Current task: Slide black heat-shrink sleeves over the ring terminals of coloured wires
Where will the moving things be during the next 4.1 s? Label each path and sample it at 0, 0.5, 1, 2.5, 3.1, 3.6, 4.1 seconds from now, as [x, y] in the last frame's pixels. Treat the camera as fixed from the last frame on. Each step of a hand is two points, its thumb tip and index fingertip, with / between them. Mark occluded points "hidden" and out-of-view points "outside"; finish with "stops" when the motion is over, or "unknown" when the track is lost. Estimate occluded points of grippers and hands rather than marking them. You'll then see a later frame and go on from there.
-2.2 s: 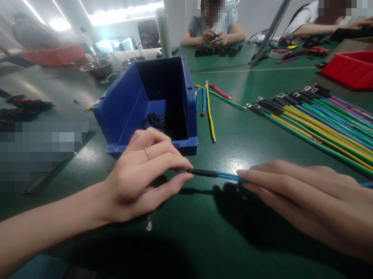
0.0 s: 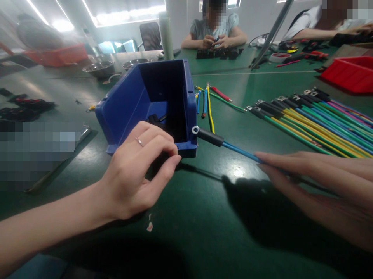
blue wire with black sleeve: [251, 156] [264, 142] [260, 144] [291, 133] [281, 127] [327, 153] [327, 153]
left hand: [173, 156]/[172, 161] [173, 155]/[174, 161] [176, 159]/[177, 161] stops
right hand: [268, 173]/[262, 158] [279, 154]/[271, 145] [273, 157]/[265, 142] [298, 152]/[310, 164] [280, 149]/[281, 155] [279, 148]/[280, 149] [289, 151]/[302, 158]

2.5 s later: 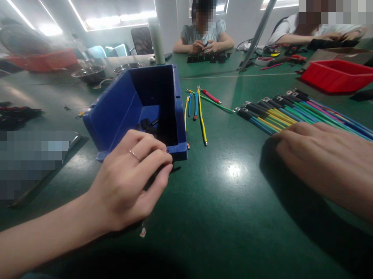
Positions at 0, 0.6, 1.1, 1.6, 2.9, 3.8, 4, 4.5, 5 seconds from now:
blue wire with black sleeve: [273, 133] [264, 128] [302, 150] stops
long yellow-green wire: [202, 118] [202, 118] [202, 118] [202, 118] [200, 116] [219, 147] [224, 159] [231, 148] [236, 153]
left hand: [165, 164]/[170, 165] [166, 164]/[171, 165] [166, 163]/[171, 165] [167, 164]/[170, 165] [166, 163]/[172, 158] [172, 158]/[166, 151] [170, 159]/[167, 142] [168, 160]/[166, 153] [173, 160]/[167, 153]
right hand: [281, 150]/[293, 160] [265, 148]/[267, 153] [265, 147]/[267, 148] [274, 149]/[286, 155] [224, 173]/[202, 154] [239, 212]/[226, 200] [226, 172]/[212, 155] [241, 159]/[234, 151] [242, 158]/[242, 158]

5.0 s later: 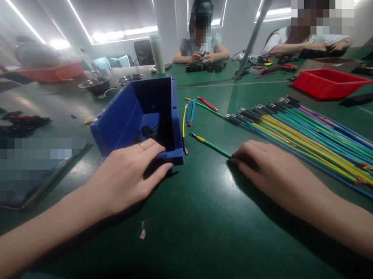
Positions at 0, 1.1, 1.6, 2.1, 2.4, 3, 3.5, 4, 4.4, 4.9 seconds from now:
long yellow-green wire: [231, 157] [249, 146] [235, 161] [233, 172] [231, 181] [229, 188] [226, 191] stops
black heat-shrink sleeve: hidden [154, 148] [157, 151] [163, 166] [175, 184] [179, 188] [182, 190] [184, 193] [185, 194] [187, 190]
left hand: [171, 164]/[166, 158] [158, 154]/[161, 143] [160, 159]/[165, 146] [166, 171]/[176, 156] [174, 187]/[184, 170] [184, 192]/[188, 173] [183, 193]/[190, 176] [187, 198]/[195, 182] [188, 200]/[195, 181] [189, 204]/[187, 161]
right hand: [237, 162]/[238, 162] [253, 153]/[250, 150] [251, 167]/[236, 157] unknown

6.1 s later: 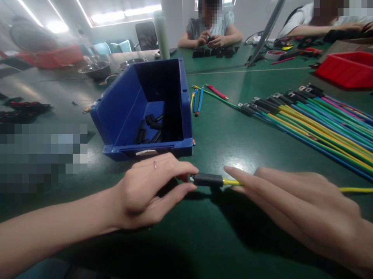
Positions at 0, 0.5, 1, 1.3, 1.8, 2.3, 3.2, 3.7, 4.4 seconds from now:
long yellow-green wire: [251, 184] [250, 186] [249, 189] [251, 189] [248, 189] [250, 189] [248, 192] [249, 187] [247, 188]
black heat-shrink sleeve: [208, 180] [210, 183] [212, 186] [213, 187] [212, 187] [211, 187] [206, 190] [210, 186] [209, 186]
left hand: [192, 185]/[196, 174] [194, 187]/[199, 177] [194, 191]/[201, 180] [194, 193]/[201, 181] [194, 192]/[200, 181] [199, 199]/[200, 173] [202, 204]/[201, 187] [187, 190]/[189, 188] [187, 185]/[193, 194]
right hand: [251, 190]/[232, 171] [254, 193]/[230, 175] [249, 194]/[226, 175] [252, 195]/[229, 176] [243, 193]/[230, 180] [253, 193]/[232, 183] [252, 198]/[228, 185] [248, 189]/[233, 180] [247, 196]/[235, 187]

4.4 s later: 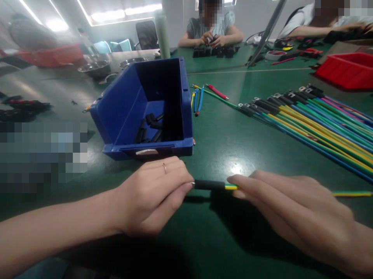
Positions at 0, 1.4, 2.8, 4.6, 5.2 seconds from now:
long yellow-green wire: [248, 188] [237, 176] hidden [281, 138] [288, 132]
black heat-shrink sleeve: [209, 185] [194, 170] [197, 119] [242, 115] [251, 113]
left hand: [187, 185]/[194, 193] [177, 160]/[169, 184] [171, 142]/[165, 141] [177, 148]/[163, 143] [176, 149]/[162, 142]
right hand: [247, 196]/[236, 187] [254, 183]/[227, 169] [283, 197]/[234, 175] [286, 147]/[279, 145] [294, 144]/[287, 145]

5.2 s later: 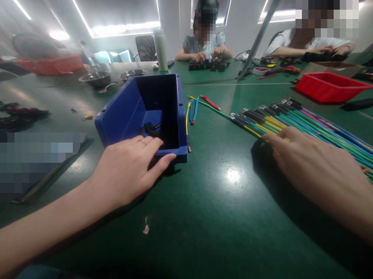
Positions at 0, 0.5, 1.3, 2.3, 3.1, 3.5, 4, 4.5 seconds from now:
long yellow-green wire: [268, 141] [270, 139] [283, 151] stops
short red wire: [210, 102] [210, 102] [210, 102] hidden [190, 146] [203, 152] [210, 153] [218, 139]
green and yellow wire: [216, 110] [216, 110] [212, 108] [206, 170] [189, 192] stops
short blue wire: [195, 111] [195, 111] [195, 111] [197, 148] [189, 160] stops
left hand: [173, 156]/[160, 150] [173, 156]/[160, 150] [173, 155]/[160, 151] [174, 154]/[160, 154] [170, 153]/[156, 148] [163, 150]/[169, 146] [167, 157]/[175, 154] [167, 159]/[176, 153]
right hand: [277, 151]/[272, 151] [280, 144]/[278, 149] [212, 132]/[211, 127] [185, 128]/[189, 122] [205, 173]/[191, 154] [203, 169]/[209, 167] [220, 160]/[220, 159] [226, 147]/[227, 147]

